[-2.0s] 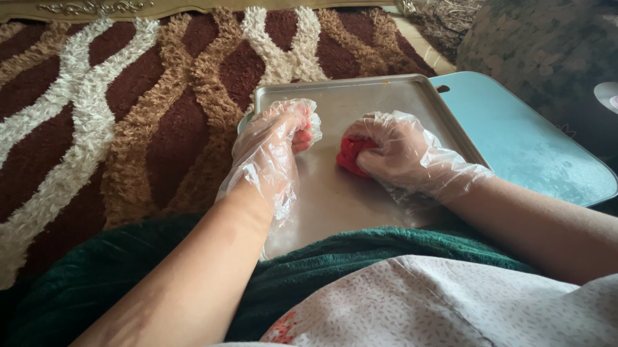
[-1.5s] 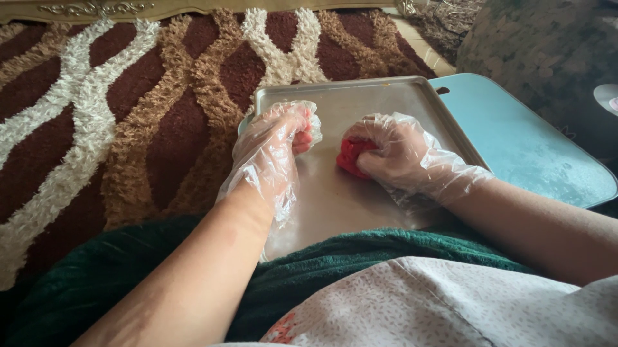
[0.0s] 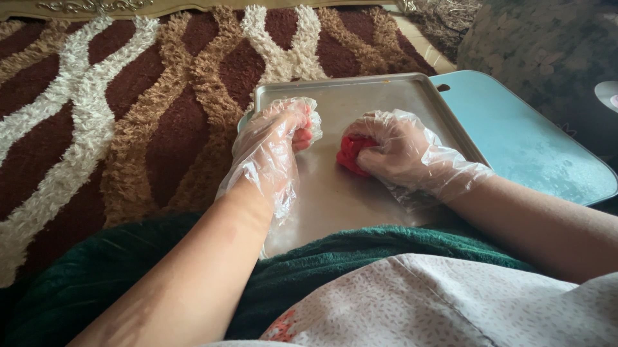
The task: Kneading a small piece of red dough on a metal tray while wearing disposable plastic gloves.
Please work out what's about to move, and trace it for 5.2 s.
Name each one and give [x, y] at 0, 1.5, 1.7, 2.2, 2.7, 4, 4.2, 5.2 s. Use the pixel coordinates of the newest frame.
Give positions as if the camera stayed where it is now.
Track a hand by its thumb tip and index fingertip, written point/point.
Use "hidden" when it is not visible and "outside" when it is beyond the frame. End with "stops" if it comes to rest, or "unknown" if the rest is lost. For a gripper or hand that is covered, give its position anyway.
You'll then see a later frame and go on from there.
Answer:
right hand: [366, 152]/[347, 138] [364, 157]/[346, 140] [362, 158]/[344, 140] [363, 157]/[345, 139] [365, 157]/[346, 139] [330, 177]/[329, 134] [335, 178]/[330, 147] [370, 144]/[342, 143]

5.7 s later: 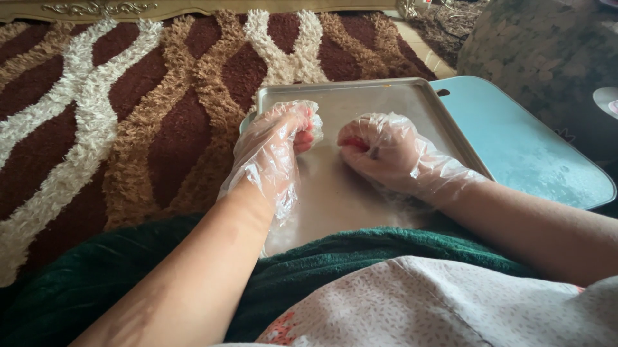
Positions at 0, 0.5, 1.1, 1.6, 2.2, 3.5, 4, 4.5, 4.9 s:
right hand: [348, 149]/[341, 142] [361, 138]/[351, 144] [356, 140]/[339, 142] [361, 145]/[344, 140] [366, 139]/[342, 137] [361, 146]/[346, 128] [346, 144]/[343, 125] [348, 156]/[348, 143] [348, 154]/[348, 140]

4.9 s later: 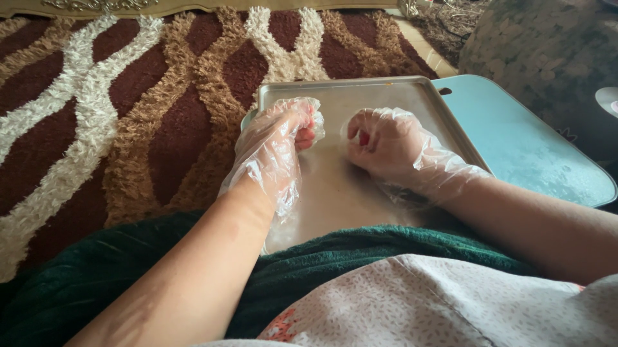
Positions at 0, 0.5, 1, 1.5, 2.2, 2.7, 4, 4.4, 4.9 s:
right hand: [349, 152]/[350, 138] [353, 147]/[354, 136] [362, 113]/[352, 118] [345, 146]/[348, 138] [361, 156]/[366, 153] [349, 135]/[354, 121] [341, 145]/[342, 137] [341, 156]/[344, 129] [338, 157]/[350, 137]

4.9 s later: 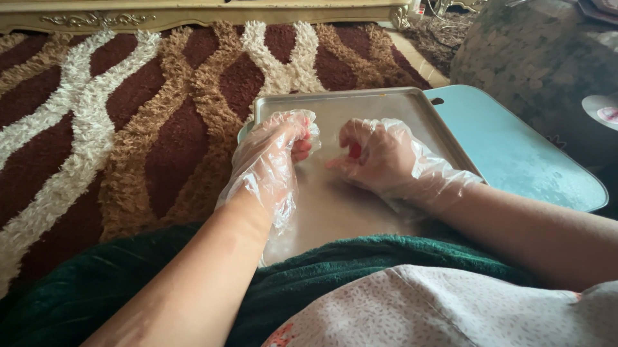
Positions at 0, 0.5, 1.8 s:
left hand: [306, 134]/[307, 126] [304, 133]/[306, 127] [302, 120]/[307, 119]
right hand: [334, 168]/[346, 148] [334, 163]/[352, 162] [341, 162]/[344, 149]

